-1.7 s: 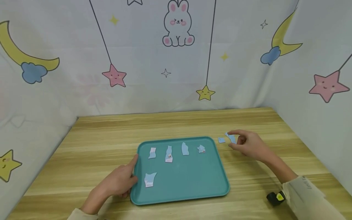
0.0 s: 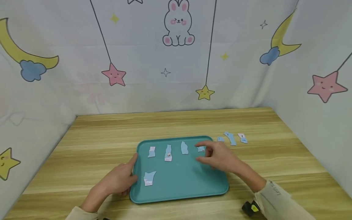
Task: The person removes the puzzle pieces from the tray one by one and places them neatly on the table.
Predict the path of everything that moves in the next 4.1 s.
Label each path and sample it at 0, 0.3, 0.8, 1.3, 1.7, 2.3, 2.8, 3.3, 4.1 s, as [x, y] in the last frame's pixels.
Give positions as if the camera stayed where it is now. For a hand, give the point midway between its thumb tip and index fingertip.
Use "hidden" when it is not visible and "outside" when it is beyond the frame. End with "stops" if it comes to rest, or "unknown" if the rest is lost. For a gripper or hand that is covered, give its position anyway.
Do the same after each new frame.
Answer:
right hand: [192, 152] [186, 156] [176, 161] [167, 166] [163, 169] [158, 174] [153, 176] [151, 177] [151, 178]

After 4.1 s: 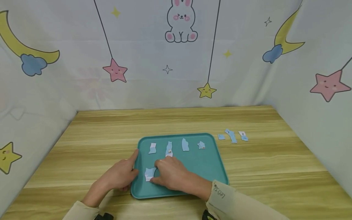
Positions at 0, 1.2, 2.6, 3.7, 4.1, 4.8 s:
wide blue and pink puzzle piece: [150, 174] [167, 166] [193, 159] [210, 153] [219, 150] [232, 146]
right hand: [152, 175] [169, 165] [194, 158] [210, 152] [219, 150] [232, 146]

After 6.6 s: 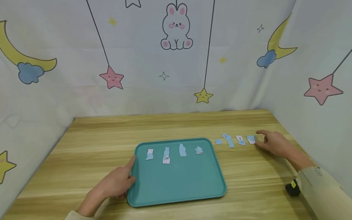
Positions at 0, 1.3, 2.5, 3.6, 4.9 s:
right hand: [251, 138] [234, 133] [206, 146] [198, 149] [197, 150]

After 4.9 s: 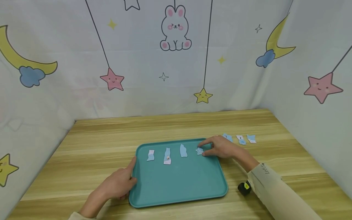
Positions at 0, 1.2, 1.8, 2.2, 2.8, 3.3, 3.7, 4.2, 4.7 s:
small jagged blue puzzle piece: [200, 151] [203, 152] [207, 152] [211, 152] [220, 151] [223, 153] stops
right hand: [197, 150] [201, 151] [205, 151] [208, 151] [217, 150] [221, 152] [220, 153] [220, 154] [220, 147]

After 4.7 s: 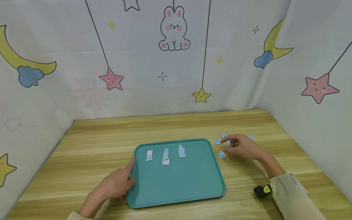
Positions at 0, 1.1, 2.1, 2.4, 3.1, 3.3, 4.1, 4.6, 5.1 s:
right hand: [219, 146] [203, 146] [195, 147] [193, 147] [187, 146] [187, 145] [181, 148] stops

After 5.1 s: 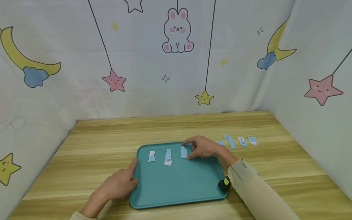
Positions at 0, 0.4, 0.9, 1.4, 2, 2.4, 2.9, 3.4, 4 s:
long plain blue puzzle piece: [184, 152] [184, 153] [185, 151] [186, 150] [191, 149] [197, 151] [205, 154] [211, 154] [217, 155]
right hand: [181, 151] [181, 151] [182, 149] [183, 148] [188, 147] [194, 149] [202, 152] [208, 152] [214, 153]

